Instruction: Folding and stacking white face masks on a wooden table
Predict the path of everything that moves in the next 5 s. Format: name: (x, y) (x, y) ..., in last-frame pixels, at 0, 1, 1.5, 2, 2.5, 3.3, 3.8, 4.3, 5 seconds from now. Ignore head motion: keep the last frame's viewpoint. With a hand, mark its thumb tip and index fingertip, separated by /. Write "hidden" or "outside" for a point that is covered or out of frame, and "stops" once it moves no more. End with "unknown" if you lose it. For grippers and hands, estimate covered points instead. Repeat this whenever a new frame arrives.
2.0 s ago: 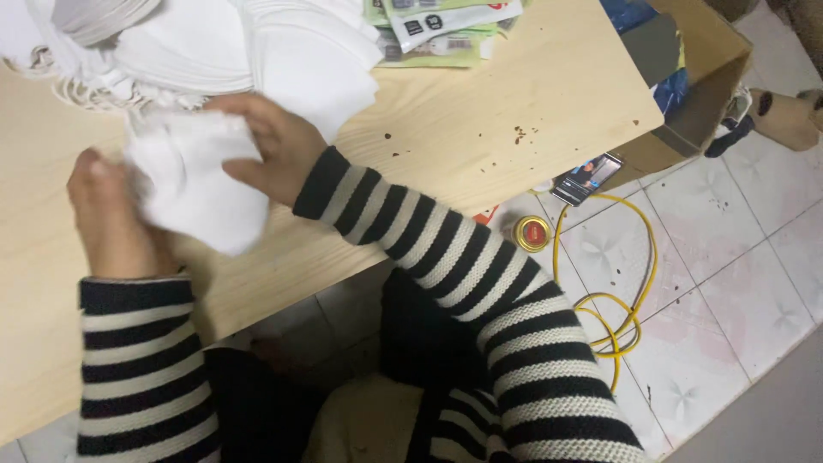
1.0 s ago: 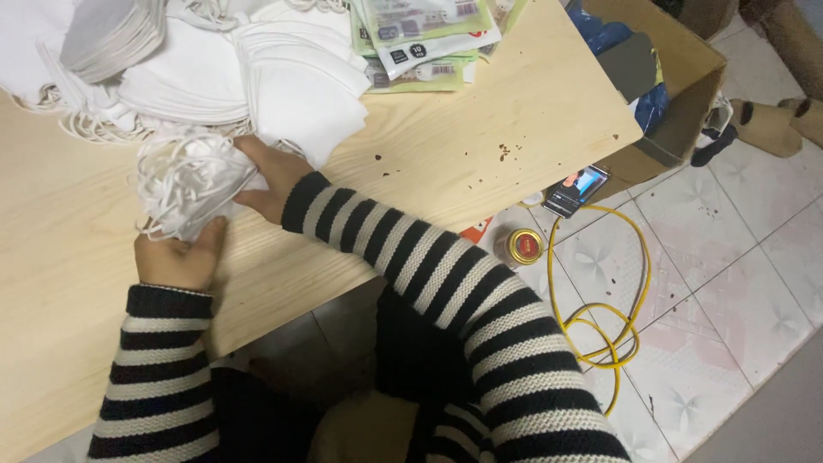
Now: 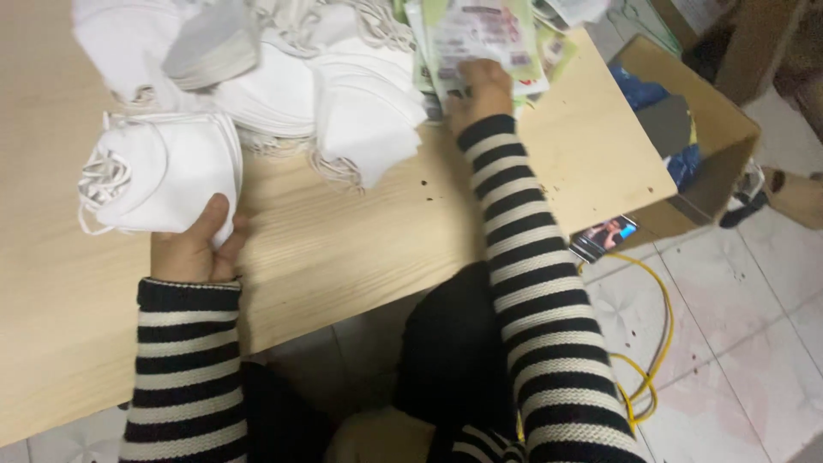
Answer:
thick bundle of white face masks: (167, 174) (143, 168) (78, 216) (263, 205) (291, 157) (253, 192) (254, 205) (254, 224) (229, 228)
green mask packaging pouch: (482, 39) (467, 46) (220, 227) (216, 252) (224, 251) (192, 258) (155, 245) (155, 254) (239, 223)
white 9A MASK packet: (521, 82) (522, 62) (494, 71) stops
left hand: (228, 199)/(191, 171) (204, 192)/(165, 167) (90, 196)/(108, 231) (296, 249)/(295, 223) (302, 217)/(256, 175) (246, 229)/(233, 221) (189, 216)/(202, 203) (227, 217)/(209, 179) (165, 213)/(91, 187)
right hand: (457, 99)/(456, 70) (466, 55)/(453, 29) (180, 186)/(174, 161) (298, 227)/(275, 195) (303, 162)/(306, 150) (271, 198)/(274, 177) (273, 215)/(294, 180) (253, 242)/(247, 223) (272, 234)/(253, 218)

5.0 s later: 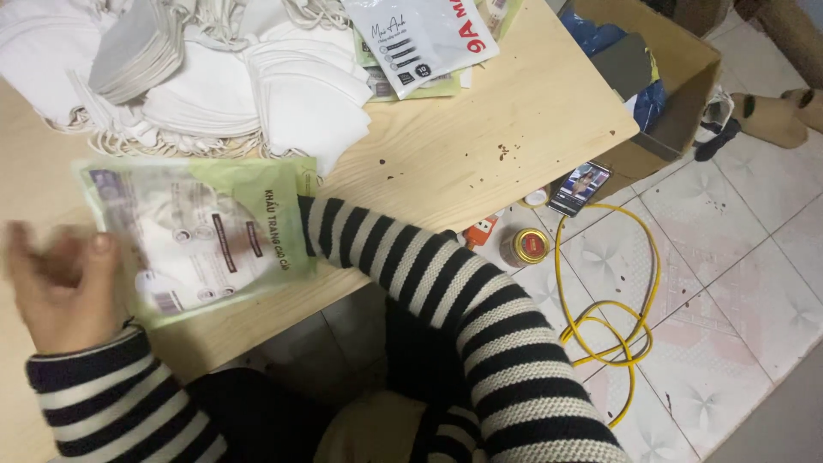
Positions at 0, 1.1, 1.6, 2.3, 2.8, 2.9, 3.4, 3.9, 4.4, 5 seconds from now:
thick bundle of white face masks: (193, 244) outside (27, 290) stops
green mask packaging pouch: (199, 238) (10, 260) (44, 275) stops
small stack of folded white face masks: hidden hidden (318, 114) (311, 123) (291, 141) (270, 163) (249, 226) (250, 223) (242, 220) (226, 214)
folded white face mask: hidden hidden hidden hidden hidden hidden (300, 110) (300, 110) (291, 120) (277, 120)
left hand: (113, 240)/(29, 226) (50, 326)/(17, 273) (241, 248)/(212, 192) (248, 225)/(242, 202) (210, 208)/(201, 192) (193, 203)/(178, 184) (207, 212)/(222, 198) (208, 208)/(220, 200) (199, 208)/(214, 202) (178, 206)/(194, 204)
right hand: (237, 243)/(216, 231) (252, 165)/(246, 156) (345, 88)/(342, 72) (323, 119)/(325, 92) (301, 113)/(296, 117) (280, 131)/(275, 137) (288, 141)/(287, 107) (307, 144)/(297, 82) (310, 124)/(289, 93) (294, 96)/(289, 85)

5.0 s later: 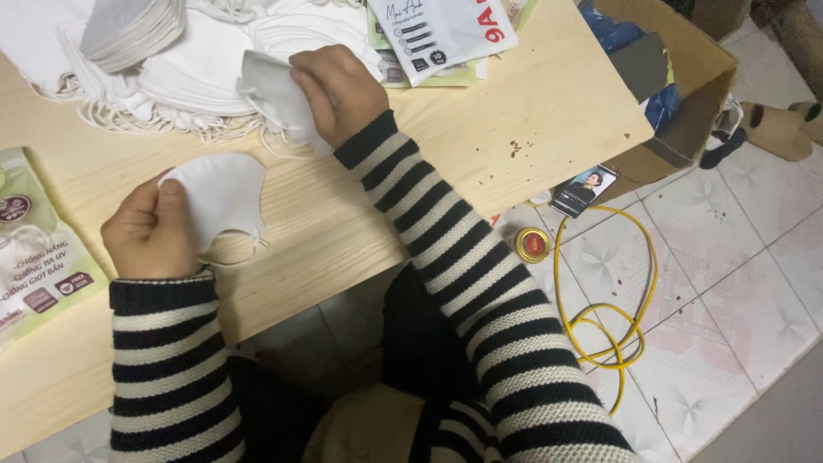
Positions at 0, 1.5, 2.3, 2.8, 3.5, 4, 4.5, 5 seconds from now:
small stack of folded white face masks: (221, 197) (256, 220) (253, 222) (252, 208) (232, 202) (212, 206) (248, 209) (251, 206)
folded white face mask: (280, 98) (259, 217) (255, 220) (252, 208) (232, 202) hidden hidden hidden
folded white face mask: hidden hidden (313, 89) (313, 89) (286, 98) (253, 177) (245, 205) (245, 205)
left hand: (169, 185)/(187, 183) (214, 192)/(238, 188) (208, 190)/(224, 202) (203, 188)/(217, 186) (180, 184)/(195, 196) (175, 185)/(185, 171) (203, 181)/(219, 172) (203, 185)/(218, 171)
right hand: (299, 73)/(294, 60) (243, 191)/(231, 164) (230, 188)/(233, 182) (257, 134)/(255, 127) (299, 112)/(305, 85) (248, 175)/(255, 158) (246, 215)/(260, 182) (334, 93)/(352, 35)

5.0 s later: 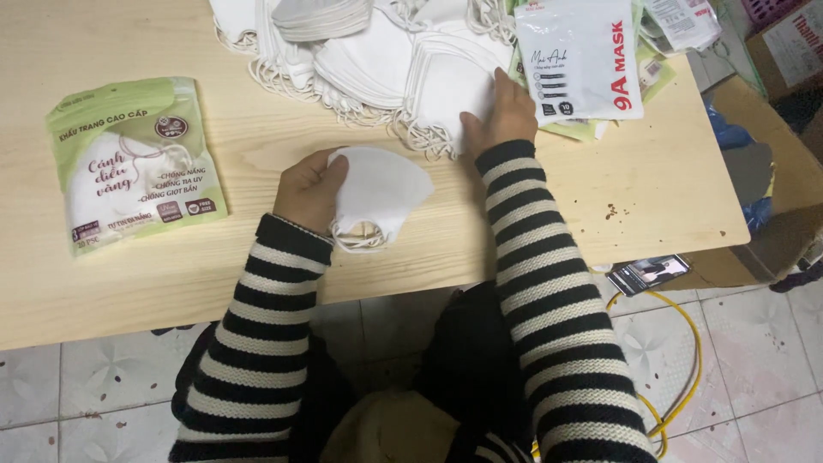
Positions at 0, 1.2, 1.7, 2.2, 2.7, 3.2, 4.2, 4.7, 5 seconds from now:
small stack of folded white face masks: (377, 190) (363, 182) (308, 151) (324, 153) (384, 209) (378, 214) (375, 190) (363, 195) (364, 173)
folded white face mask: (457, 96) (371, 178) (308, 148) (324, 150) hidden hidden hidden hidden hidden
folded white face mask: hidden (432, 217) (432, 217) (429, 209) (400, 212) (381, 213) (389, 188) hidden hidden
folded white face mask: hidden hidden hidden hidden (450, 90) (450, 90) (457, 98) (396, 138) (378, 168)
left hand: (343, 159)/(356, 151) (323, 149)/(335, 144) (270, 137)/(269, 117) (285, 137)/(289, 116) (372, 175)/(382, 158) (374, 171)/(387, 160) (342, 174)/(362, 165) (317, 134)/(336, 157) (326, 140)/(338, 148)
right hand: (464, 113)/(500, 69) (391, 150)/(395, 144) (454, 151)/(466, 146) (444, 186)/(438, 174) (392, 192)/(396, 178) (375, 182)/(389, 142) (488, 99)/(493, 85) (433, 114)/(439, 96) (400, 140)/(400, 127)

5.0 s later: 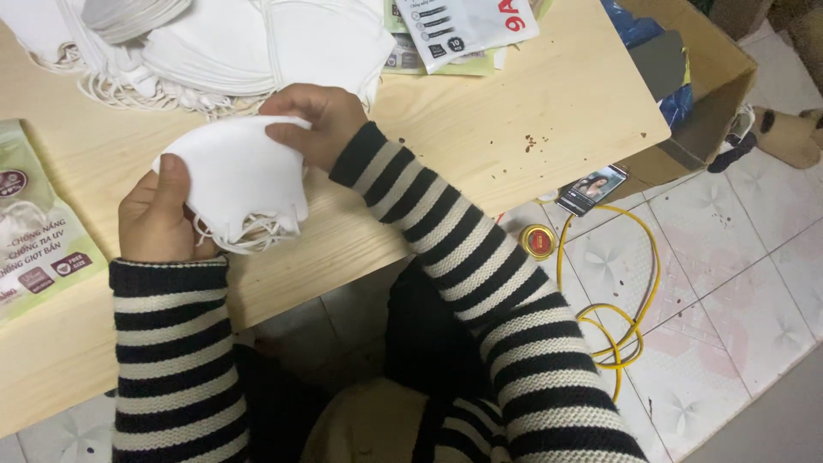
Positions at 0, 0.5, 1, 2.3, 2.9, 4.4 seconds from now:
small stack of folded white face masks: (239, 177) (254, 194) (257, 197) (292, 197) (278, 195) (274, 188)
folded white face mask: (239, 171) (254, 189) (257, 194) (278, 198) (258, 198) hidden
left hand: (172, 154)/(199, 157) (201, 158)/(228, 171) (193, 162)/(204, 201) (249, 168)/(264, 184) (229, 164)/(211, 202) (224, 159)/(228, 153)
right hand: (270, 130)/(264, 114) (252, 160)/(246, 141) (264, 167)/(245, 144) (199, 157)/(192, 148) (377, 52)/(384, 53) (274, 142)/(276, 137)

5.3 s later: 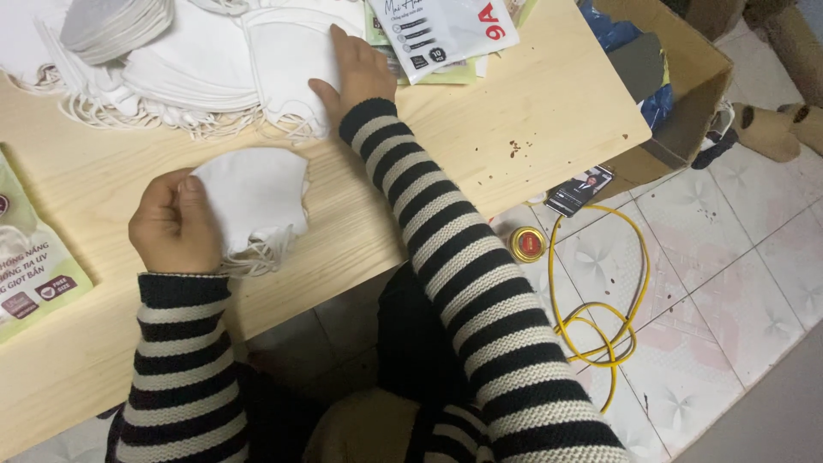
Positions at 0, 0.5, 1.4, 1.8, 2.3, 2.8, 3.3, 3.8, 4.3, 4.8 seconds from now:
folded white face mask: (298, 71) (282, 69) (247, 190) (254, 191) (254, 191) hidden hidden hidden hidden hidden
folded white face mask: hidden hidden (303, 72) (303, 72) (290, 64) (255, 178) (260, 188) (260, 189) (260, 191) hidden
few folded white face masks: hidden hidden hidden hidden hidden (299, 57) (299, 57) (295, 61) (273, 71) (263, 177)
left hand: (188, 182)/(196, 175) (198, 186)/(209, 186) (190, 181)/(194, 166) (197, 181)/(201, 171) (195, 182)/(202, 170) (188, 178)/(199, 164) (200, 182)/(207, 164) (200, 183)/(205, 165) (202, 186)/(205, 167) (192, 181)/(208, 172)
right hand: (312, 78)/(339, 24) (319, 44)/(321, 44) (271, 107)/(275, 107) (316, 91)/(334, 42) (323, 48)/(324, 46) (278, 144)/(276, 140) (315, 67)/(322, 29) (331, 49)/(328, 38) (325, 54)/(330, 46) (287, 136)/(287, 121)

